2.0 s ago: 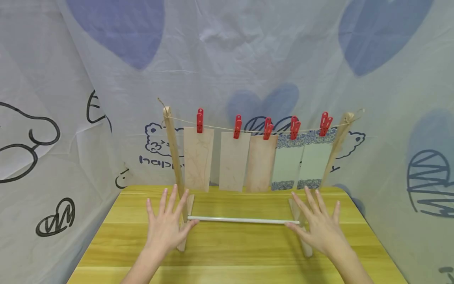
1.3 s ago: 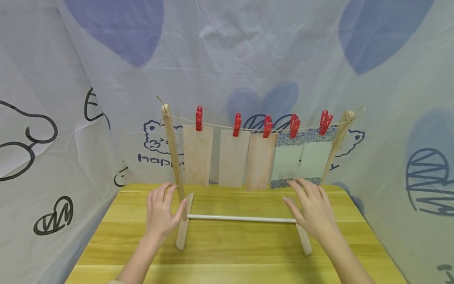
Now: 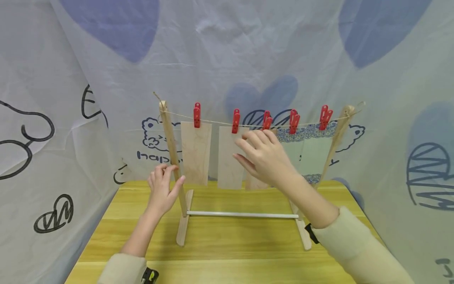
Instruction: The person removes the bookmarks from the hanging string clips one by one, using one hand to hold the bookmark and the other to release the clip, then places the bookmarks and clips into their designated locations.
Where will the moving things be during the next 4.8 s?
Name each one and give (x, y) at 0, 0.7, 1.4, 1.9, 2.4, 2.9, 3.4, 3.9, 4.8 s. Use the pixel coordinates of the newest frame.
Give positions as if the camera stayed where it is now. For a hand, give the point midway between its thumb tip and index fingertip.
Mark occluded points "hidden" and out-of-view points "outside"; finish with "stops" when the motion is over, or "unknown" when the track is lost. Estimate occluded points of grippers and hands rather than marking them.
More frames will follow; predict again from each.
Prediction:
right hand: (233, 149) (210, 133) (196, 115) (195, 109) stops

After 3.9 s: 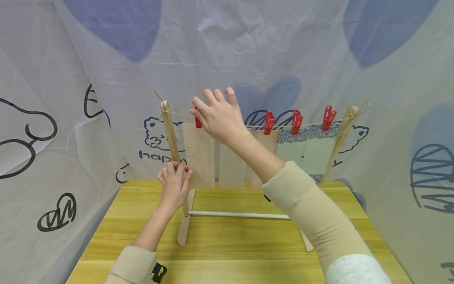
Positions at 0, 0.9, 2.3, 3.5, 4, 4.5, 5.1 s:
beige paper bookmark: (199, 155) (196, 155) (193, 155) (188, 158) (181, 160) (176, 164) (165, 173)
red plastic clip: (199, 118) (199, 118) (201, 115) (207, 114) (212, 129) (217, 147) (221, 161)
left hand: (191, 170) (185, 169) (181, 169) (176, 172) (170, 175) (164, 179) (154, 190)
right hand: (194, 109) (195, 109) (196, 107) (205, 106) (210, 123) (213, 143) (217, 160)

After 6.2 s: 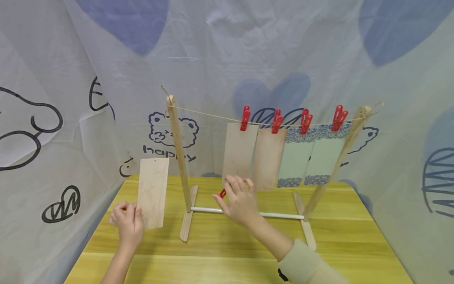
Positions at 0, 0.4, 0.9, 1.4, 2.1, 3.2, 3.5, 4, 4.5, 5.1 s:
beige paper bookmark: (152, 192) (149, 201) (144, 207) (138, 215) (130, 225) (121, 240) (120, 241) (119, 243) (120, 245) (121, 248)
red plastic clip: (223, 193) (220, 203) (220, 214) (221, 222) (223, 230) hidden hidden hidden hidden hidden
left hand: (142, 206) (139, 211) (134, 216) (127, 222) (119, 231) (108, 244) (107, 246) (106, 249) (108, 250) (110, 254)
right hand: (218, 188) (216, 197) (215, 207) (216, 212) (218, 219) (222, 227) (223, 225) (223, 225) (226, 227) (227, 229)

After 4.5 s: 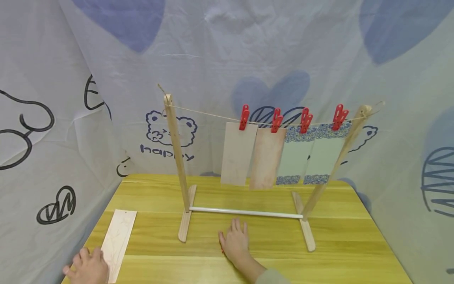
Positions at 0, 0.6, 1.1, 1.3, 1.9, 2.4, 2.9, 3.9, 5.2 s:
left hand: (105, 250) (108, 255) (107, 255) (106, 255) (108, 252) (108, 251) (108, 250) (136, 214) (176, 187)
right hand: (224, 227) (225, 228) (226, 228) (226, 229) (225, 228) (225, 228) (226, 227) (234, 214) (256, 172)

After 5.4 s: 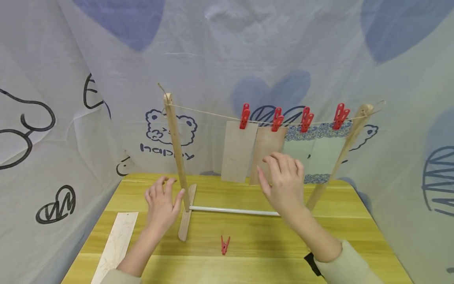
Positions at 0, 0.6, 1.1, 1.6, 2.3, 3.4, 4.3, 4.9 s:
left hand: (181, 183) (196, 177) (205, 172) (212, 167) (218, 166) (224, 167) (222, 170) (220, 170)
right hand: (258, 163) (254, 144) (247, 134) (247, 121) (245, 109) stops

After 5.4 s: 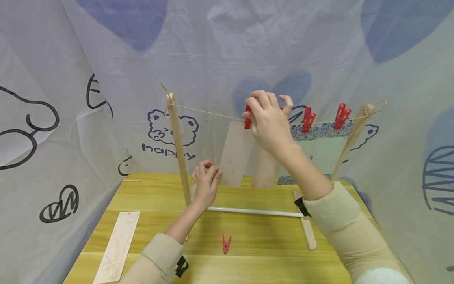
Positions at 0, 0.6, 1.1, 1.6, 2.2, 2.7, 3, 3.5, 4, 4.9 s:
pale beige paper bookmark: (237, 154) (236, 154) (234, 154) (230, 156) (219, 159) (216, 163) (210, 165) (202, 168) (196, 176) (181, 188)
red plastic clip: (248, 117) (250, 112) (252, 110) (257, 113) (259, 127) (259, 139) (258, 147) (256, 159) (254, 169) (252, 191)
left hand: (221, 171) (220, 171) (218, 171) (213, 172) (203, 176) (200, 180) (196, 182) (190, 185) (184, 192) (169, 203)
right hand: (243, 110) (246, 105) (249, 103) (255, 107) (256, 122) (255, 136) (253, 143) (251, 156) (250, 167) (246, 187)

